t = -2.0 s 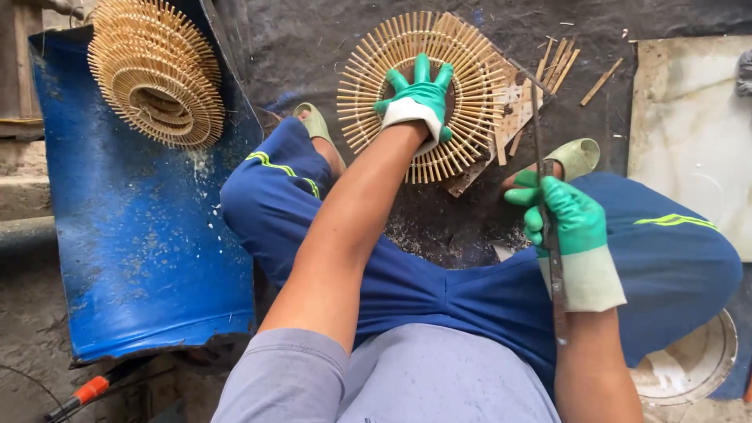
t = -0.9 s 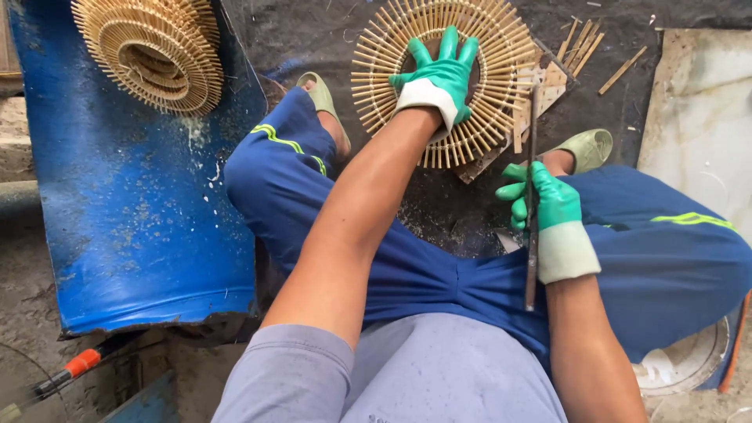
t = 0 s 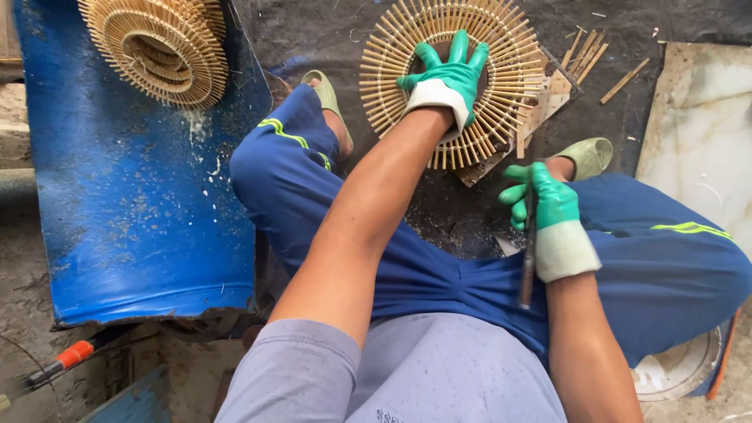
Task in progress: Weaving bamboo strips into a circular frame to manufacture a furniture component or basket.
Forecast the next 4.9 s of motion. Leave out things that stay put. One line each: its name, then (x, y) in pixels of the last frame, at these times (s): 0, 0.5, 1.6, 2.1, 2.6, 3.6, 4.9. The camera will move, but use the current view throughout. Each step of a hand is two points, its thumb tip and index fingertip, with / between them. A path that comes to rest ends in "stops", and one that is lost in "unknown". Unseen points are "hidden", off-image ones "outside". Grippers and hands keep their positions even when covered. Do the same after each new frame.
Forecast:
long flat metal blade: (531, 206) (537, 197) (541, 190) (540, 193) (542, 188) (542, 193) (534, 213)
left hand: (461, 115)/(486, 44) (466, 114)/(490, 51) (458, 113)/(484, 43) (466, 121)/(491, 51) (464, 113)/(493, 52) (462, 100)/(490, 59) (455, 98)/(480, 52)
right hand: (540, 168)/(514, 172) (547, 165)/(520, 171) (545, 162)/(517, 169) (546, 160)/(519, 169) (548, 160)/(521, 167) (549, 160)/(521, 171) (540, 178)/(511, 190)

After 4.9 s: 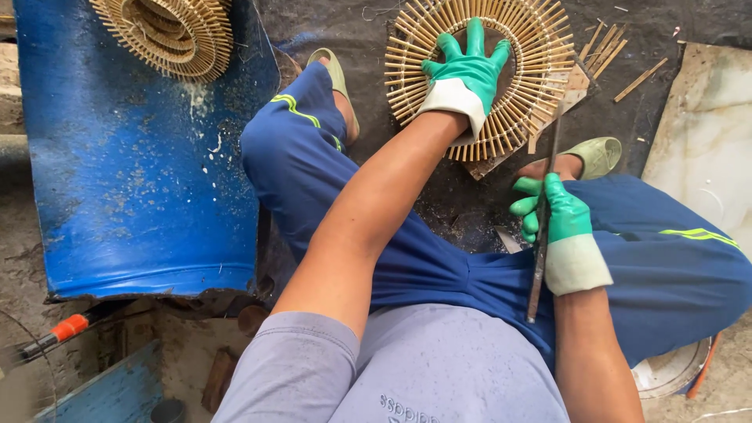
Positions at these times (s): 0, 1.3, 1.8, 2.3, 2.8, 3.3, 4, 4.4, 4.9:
long flat metal blade: (545, 211) (545, 201) stops
left hand: (475, 88)/(504, 41) (475, 96)/(493, 41) (472, 90)/(497, 45) (476, 92)/(503, 51) (473, 95)/(501, 48) (479, 88)/(489, 46) (471, 82)/(491, 51) stops
right hand: (555, 176)/(523, 187) (560, 167)/(529, 176) (565, 164)/(532, 171) (559, 163)/(530, 173) (563, 163)/(532, 172) (558, 163)/(529, 171) (559, 162)/(530, 171) (559, 163)/(529, 172) (563, 161)/(536, 168)

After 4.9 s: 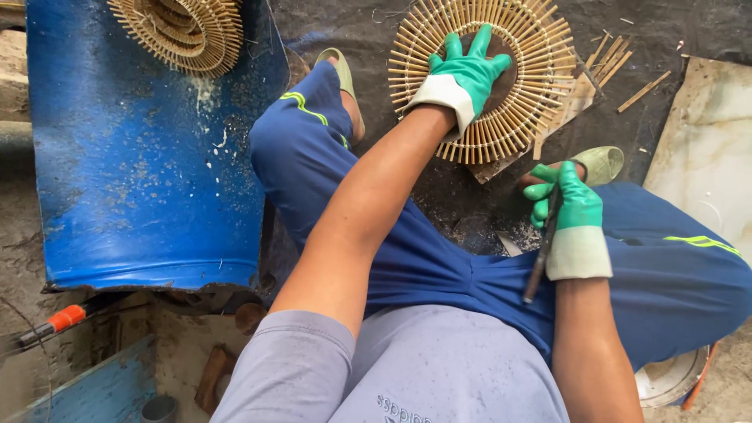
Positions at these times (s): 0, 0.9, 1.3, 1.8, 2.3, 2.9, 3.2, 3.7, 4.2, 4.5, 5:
long flat metal blade: (556, 200) (553, 202) (555, 197) (557, 192) (549, 196) (558, 189) (556, 188) (552, 186) (561, 181) (648, 145) (615, 68)
spoked bamboo ring: (482, 73) (486, 70) (484, 68) (485, 67) (494, 64) (526, 50) (539, 55) (547, 60) (537, 70) (500, 68) (483, 72)
left hand: (482, 83)/(509, 56) (481, 75)/(497, 49) (486, 85)/(503, 50) (481, 79)/(505, 54) (475, 91)/(505, 48) (489, 101)/(487, 31) (486, 102)/(493, 31) (490, 103)/(506, 37) (471, 100)/(472, 36) (413, 77)/(410, 66) (416, 82)/(419, 69)
right hand: (573, 164)/(545, 171) (563, 164)/(534, 172) (564, 160)/(535, 169) (564, 160)/(538, 170) (556, 166)/(528, 173) (577, 168)/(555, 162) (572, 164)/(543, 160) (565, 163)/(540, 161) (576, 162)/(550, 158) (618, 155)/(596, 146) (570, 56)/(588, 36)

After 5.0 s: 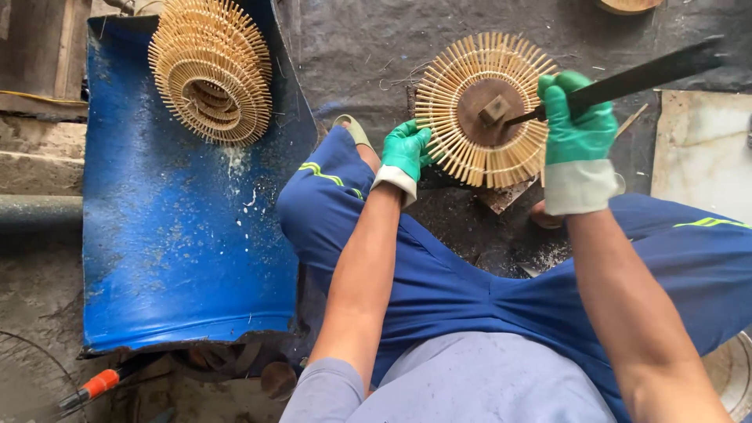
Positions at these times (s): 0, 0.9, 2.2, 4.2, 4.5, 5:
long flat metal blade: (599, 92) (648, 83) outside (661, 120) (638, 126) (620, 110)
spoked bamboo ring: (490, 109) (482, 101) (718, 220) stops
spoked bamboo ring: (211, 98) (211, 98) hidden (349, 22) (549, 118) (543, 124)
left hand: (425, 130)/(426, 120) (421, 133)/(424, 122) (683, 106)/(682, 104) (390, 121)/(374, 65) (542, 189)/(554, 170) (554, 112)/(576, 85)
right hand: (561, 87)/(572, 72) (588, 84)/(595, 67) outside (693, 23)/(663, 38) (625, 111)/(620, 119) (600, 125)/(599, 128)

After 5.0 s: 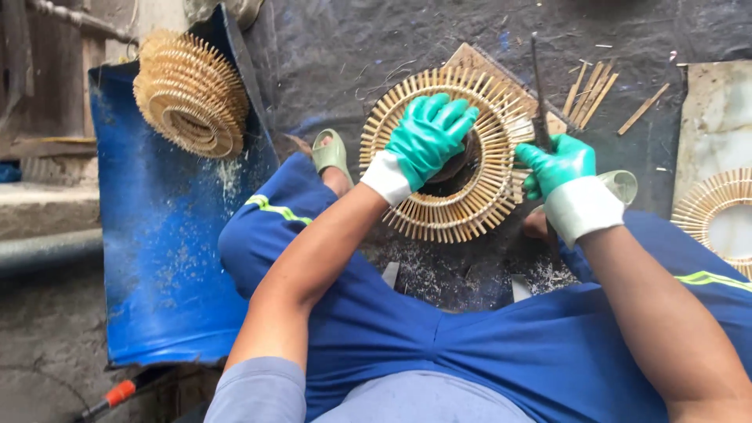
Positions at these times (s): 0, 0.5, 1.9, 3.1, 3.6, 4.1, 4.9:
long flat metal blade: (542, 127) (564, 117) (521, 102) (490, 237) (501, 232) (502, 258) (510, 225)
spoked bamboo ring: (444, 154) (451, 145) (431, 128) (435, 134) stops
round wooden turntable jig: (442, 153) (442, 153) (442, 153) (434, 138) stops
left hand: (458, 139)/(472, 111) (427, 102)/(430, 102) (454, 172)/(455, 109) (444, 174)/(427, 118) (441, 173)/(426, 119) (456, 168)/(421, 123) (445, 173)/(428, 115)
right hand: (519, 146)/(524, 146) (536, 131)/(548, 133) (494, 121)/(514, 117) (481, 218)/(480, 198) (499, 207)/(495, 192) (497, 229)/(496, 215) (516, 203)/(515, 187)

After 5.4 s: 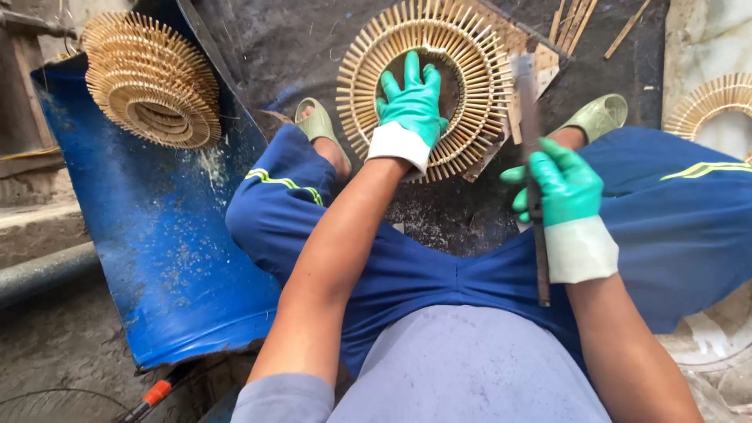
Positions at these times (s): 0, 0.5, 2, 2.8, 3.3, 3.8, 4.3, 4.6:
long flat metal blade: (533, 182) (541, 198) (520, 173) (507, 201) (529, 200) (538, 194) (534, 204) (539, 205)
left hand: (442, 123)/(433, 68) (433, 136)/(433, 74) (439, 122)/(418, 61) (435, 124)/(426, 62) (433, 128)/(429, 66) (443, 126)/(441, 66) (439, 127)/(443, 70) (438, 130)/(446, 70)
right hand: (532, 164)/(529, 149) (541, 180)/(535, 167) (536, 143)/(533, 129) (516, 171)/(506, 170) (546, 170)/(536, 160) (553, 163)/(540, 165) (549, 170)/(537, 167) (536, 172)/(521, 175)

